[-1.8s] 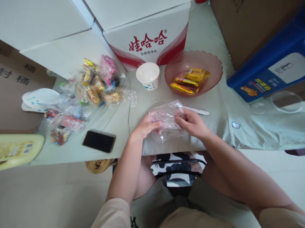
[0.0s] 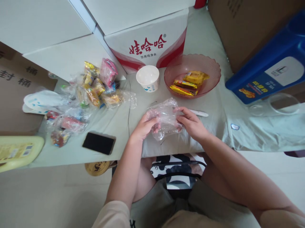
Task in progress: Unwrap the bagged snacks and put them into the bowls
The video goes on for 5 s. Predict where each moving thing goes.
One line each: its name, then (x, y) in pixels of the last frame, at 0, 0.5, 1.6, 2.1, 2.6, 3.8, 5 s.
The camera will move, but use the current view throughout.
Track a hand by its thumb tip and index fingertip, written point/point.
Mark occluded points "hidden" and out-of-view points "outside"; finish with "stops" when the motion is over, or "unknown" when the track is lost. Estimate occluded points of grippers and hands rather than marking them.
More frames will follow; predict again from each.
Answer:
crumpled clear plastic wrap: (165, 119) (164, 121) (162, 121) (163, 121) (163, 121) (163, 122) (165, 126)
left hand: (162, 119)/(159, 116) (157, 115)/(153, 113) (149, 107)/(154, 112) (153, 110)/(155, 112) (153, 110)/(155, 112) (158, 113)/(157, 115) (159, 115)/(158, 123)
right hand: (175, 118)/(173, 114) (175, 114)/(175, 120) (171, 120)/(174, 119) (172, 120)/(174, 120) (172, 121)/(174, 121) (172, 123)/(173, 123) (170, 124)/(171, 119)

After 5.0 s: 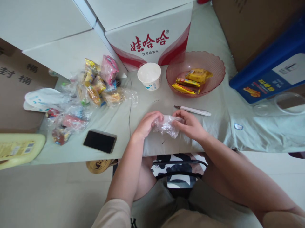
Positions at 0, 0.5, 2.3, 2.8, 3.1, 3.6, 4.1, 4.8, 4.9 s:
crumpled clear plastic wrap: (167, 125) (171, 117) (154, 70) (152, 74) stops
clear plastic wrap sheet: (123, 98) (123, 98) (123, 98) (125, 101) (133, 100) (168, 106) (178, 118) (169, 117) (168, 117)
yellow snack packet: (114, 98) (114, 98) (114, 98) (119, 100) (124, 101) (168, 117) (171, 124) (168, 122) (168, 121)
left hand: (161, 114)/(160, 122) (168, 120)/(163, 112) (156, 56)/(154, 60) (122, 106)/(125, 95) (129, 109)/(128, 99) (167, 119)/(163, 105) (178, 131)/(171, 106) (172, 118)/(167, 109) (172, 117)/(166, 110)
right hand: (172, 123)/(173, 118) (179, 114)/(183, 104) (173, 117)/(169, 120) (170, 129)/(167, 131) (168, 131)/(165, 131) (178, 125)/(175, 117) (175, 116)/(169, 112) (169, 122)/(165, 116) (171, 118)/(165, 116)

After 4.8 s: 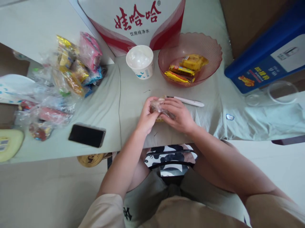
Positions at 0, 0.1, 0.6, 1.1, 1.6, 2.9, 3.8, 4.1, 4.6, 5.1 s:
clear plastic wrap sheet: (160, 109) (160, 109) (156, 96) (155, 97) (151, 94) (159, 101) (154, 102) (153, 101) (155, 102) (151, 99)
yellow snack packet: (160, 114) (160, 113) (157, 100) (154, 100) (151, 96) (162, 109) (162, 112) (162, 112) (162, 112) (160, 109)
white utility knife: (187, 101) (187, 101) (180, 98) (173, 98) (166, 107) (169, 98) (178, 103) stops
left hand: (164, 110)/(158, 100) (163, 108)/(157, 101) (153, 100)/(144, 95) (157, 103)/(145, 91) (149, 99)/(138, 90) (154, 100)/(149, 103) (143, 98)/(144, 103) (142, 97)/(137, 98) (155, 105)/(146, 98) (144, 100)/(146, 97)
right hand: (160, 114)/(156, 108) (163, 110)/(157, 108) (179, 101)/(173, 93) (177, 105)/(168, 101) (170, 111)/(161, 111) (176, 112)/(165, 101) (173, 109)/(170, 112) (173, 116)/(171, 118) (167, 119)/(160, 116) (165, 121)/(155, 119)

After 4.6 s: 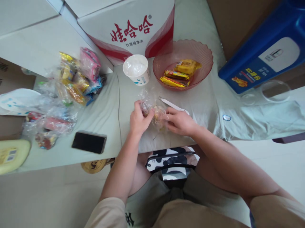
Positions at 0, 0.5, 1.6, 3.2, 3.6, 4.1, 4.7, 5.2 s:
clear plastic wrap sheet: (152, 108) (148, 105) (151, 111) (148, 103) (142, 107) (139, 115) (135, 118) (138, 129)
yellow snack packet: (159, 117) (157, 114) (159, 113) hidden (168, 109) (174, 104) (170, 66) (170, 66)
left hand: (153, 110)/(144, 104) (141, 107)/(144, 102) (151, 108)/(148, 107) (151, 110)/(147, 101) (143, 109)/(137, 103) (121, 104)/(114, 103) (128, 108)/(125, 106) (103, 107)/(116, 113)

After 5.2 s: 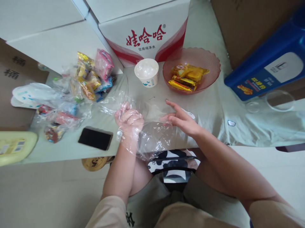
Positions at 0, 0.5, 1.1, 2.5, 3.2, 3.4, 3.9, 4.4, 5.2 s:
clear plastic wrap sheet: (145, 128) (154, 124) (158, 117) (159, 117) (172, 148) (173, 154) (159, 113) (161, 111) (162, 109)
left hand: (115, 104)/(126, 111) (135, 100)/(134, 105) (144, 106)/(139, 99) (133, 104)/(132, 111) (146, 110)/(145, 115) (151, 110)/(151, 115) (153, 110)/(156, 107) (159, 115)/(158, 109) (153, 107)/(154, 107)
right hand: (166, 117)/(165, 102) (169, 113)/(167, 108) (183, 105)/(179, 102) (192, 103)/(189, 106) (175, 107)/(172, 108) (160, 130)/(160, 127) (165, 109)/(168, 114) (169, 111)/(165, 111) (170, 113)/(166, 107)

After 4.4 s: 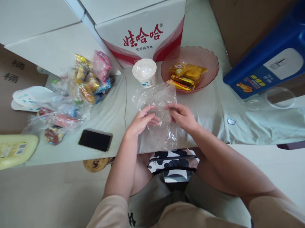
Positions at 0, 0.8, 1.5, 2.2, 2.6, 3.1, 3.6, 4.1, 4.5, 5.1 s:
clear plastic wrap sheet: (160, 111) (161, 109) (165, 114) (164, 114) (164, 115) (164, 115) (163, 116) (163, 114) (162, 116) (160, 123)
left hand: (158, 115)/(157, 109) (152, 107)/(153, 107) (154, 112)/(152, 112) (156, 114)/(155, 112) (155, 113)/(155, 111) (153, 107)/(155, 111) (154, 107)/(155, 111) (145, 101)/(154, 113) (148, 105)/(152, 114) (145, 106)/(151, 116)
right hand: (168, 111)/(164, 111) (169, 113)/(164, 107) (170, 112)/(169, 116) (171, 115)/(169, 119) (170, 116)/(167, 118) (168, 116)/(166, 120) (165, 117)/(164, 121) (169, 114)/(167, 119) (177, 115)/(178, 119) (168, 111)/(169, 101)

